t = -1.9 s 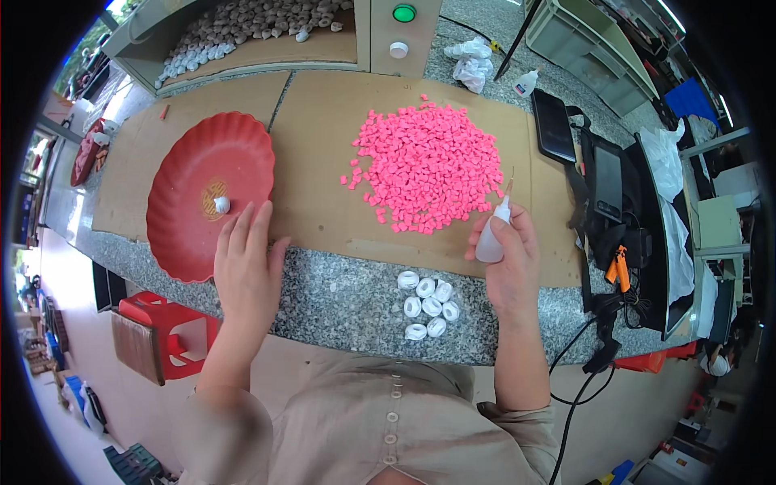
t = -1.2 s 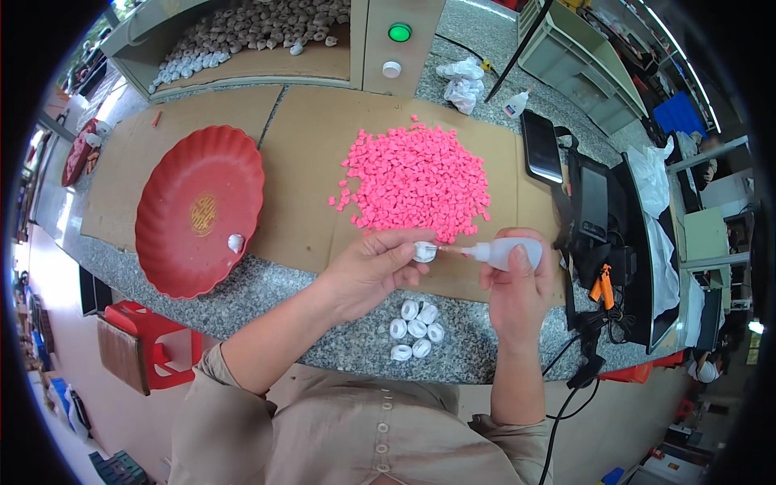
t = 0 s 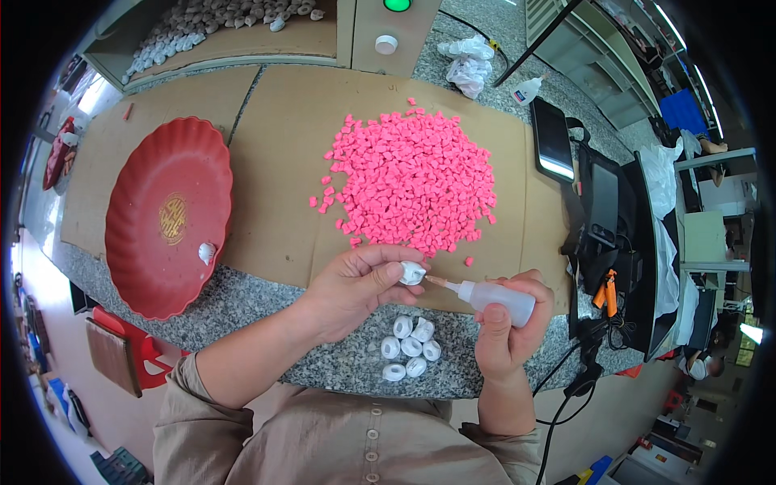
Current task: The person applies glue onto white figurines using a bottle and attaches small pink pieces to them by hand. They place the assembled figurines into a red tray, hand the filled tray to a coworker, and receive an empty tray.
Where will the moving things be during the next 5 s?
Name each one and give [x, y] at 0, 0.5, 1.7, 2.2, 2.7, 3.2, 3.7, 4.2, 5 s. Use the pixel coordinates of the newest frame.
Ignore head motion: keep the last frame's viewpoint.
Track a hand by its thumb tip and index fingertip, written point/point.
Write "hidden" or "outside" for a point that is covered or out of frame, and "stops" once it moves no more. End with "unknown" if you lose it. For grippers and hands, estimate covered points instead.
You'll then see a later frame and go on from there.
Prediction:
translucent glue bottle: [497, 301] [492, 307] [497, 307] [497, 302] [501, 296] [525, 251] [502, 262] [460, 296] [455, 290]
small pink piece: [469, 261] [469, 261] [469, 261] [469, 261] [469, 261] [469, 261] [468, 262] [423, 284] [413, 282]
right hand: [493, 307]/[510, 282] [475, 311]/[508, 286] [491, 313]/[511, 287] [487, 303]/[509, 284] [496, 297]/[511, 280] [524, 254]/[532, 237] [478, 259]/[482, 255] [436, 286]/[436, 279] [424, 285]/[426, 273]

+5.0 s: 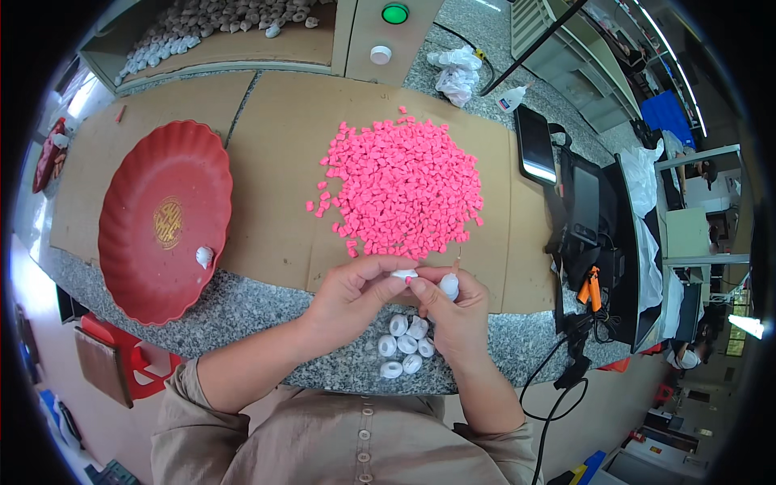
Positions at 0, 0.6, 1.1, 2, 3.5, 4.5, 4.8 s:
translucent glue bottle: [447, 289] [440, 293] [468, 275] [491, 298] [470, 309] [482, 304] [477, 302]
white figurine: [404, 275] [393, 278] [162, 164] stops
white figurine: [399, 325] [399, 325] [399, 325] [396, 270] stops
small pink piece: [409, 281] hidden hidden hidden [175, 156] stops
left hand: [399, 280]/[412, 267] [397, 282]/[409, 271] [269, 264]/[260, 245] [385, 267]/[399, 252] [389, 273]/[399, 261] stops
right hand: [418, 284]/[419, 273] [410, 289]/[410, 280] [476, 261]/[470, 247] [493, 305]/[502, 278] [448, 311]/[481, 290] [477, 304]/[491, 284] [466, 301]/[485, 283]

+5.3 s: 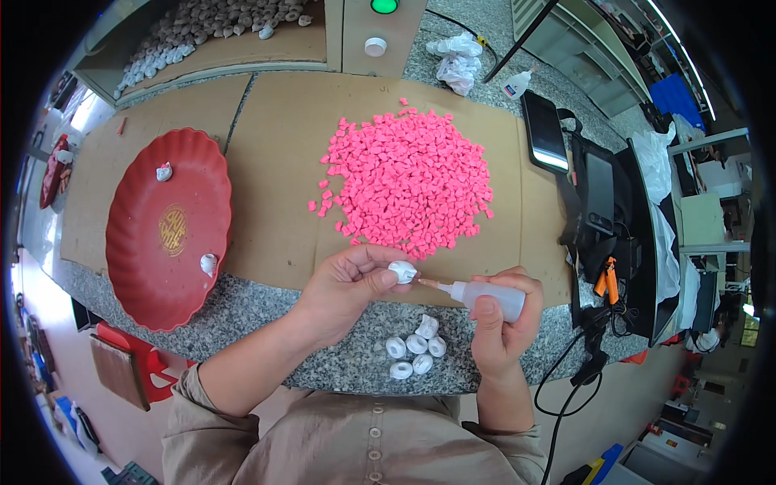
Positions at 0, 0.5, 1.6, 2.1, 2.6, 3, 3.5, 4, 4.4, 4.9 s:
translucent glue bottle: [490, 299] [515, 274] [498, 251] [464, 287] [458, 286] [452, 288] [451, 284] [454, 279] [447, 281] [466, 278]
white figurine: [403, 272] [401, 266] [403, 274] [406, 267] [406, 272] [405, 269] [405, 275] [401, 267] [399, 273] [312, 224]
small pink piece: hidden hidden [467, 243] [424, 277] [414, 279] [412, 275] [409, 274] [406, 274] [408, 276] [324, 220]
left hand: [395, 273]/[406, 260] [391, 269]/[404, 254] [393, 274]/[407, 257] [397, 271]/[408, 255] [400, 276]/[411, 261] [399, 276]/[410, 258] [401, 284]/[410, 268] [400, 275]/[408, 260] [401, 277]/[408, 267] [309, 238]/[304, 218]
right hand: [479, 296]/[497, 279] [513, 278]/[520, 259] [472, 248]/[473, 242] [436, 280]/[436, 270] [422, 284]/[424, 276] [418, 284]/[423, 272] [416, 280]/[420, 269] [418, 278]/[417, 268] [415, 280]/[413, 273] [456, 257]/[447, 251]

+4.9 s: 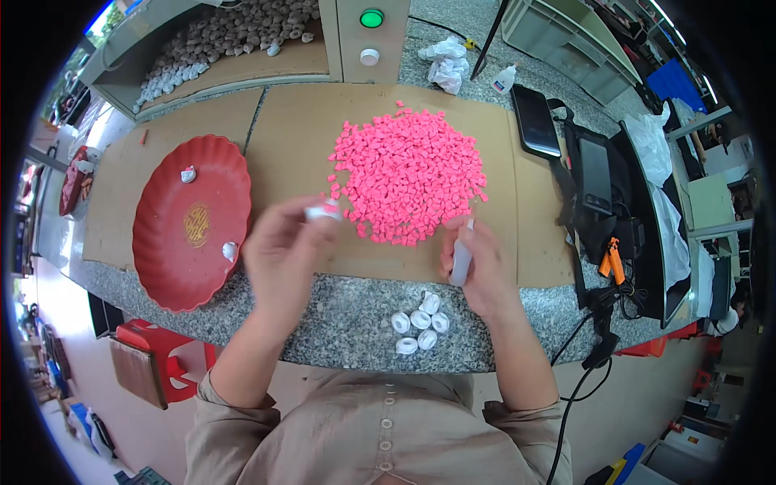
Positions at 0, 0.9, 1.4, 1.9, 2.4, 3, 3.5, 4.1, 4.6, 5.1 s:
translucent glue bottle: [463, 256] [491, 234] [488, 262] [490, 260] [488, 262] [482, 273] [484, 274] [487, 271] stops
white figurine: [321, 212] [165, 211] stops
white figurine: [400, 323] [398, 312] [408, 247] stops
left hand: [317, 220]/[313, 203] [399, 316]/[396, 298] [395, 246]/[410, 231] stops
right hand: [452, 235]/[444, 232] [501, 229]/[497, 216] [480, 265]/[495, 242] [482, 260]/[496, 240] [479, 263]/[495, 242] [467, 276]/[489, 251] [463, 276]/[491, 253] [470, 274]/[494, 251] [470, 268]/[492, 248] [478, 265]/[495, 249]

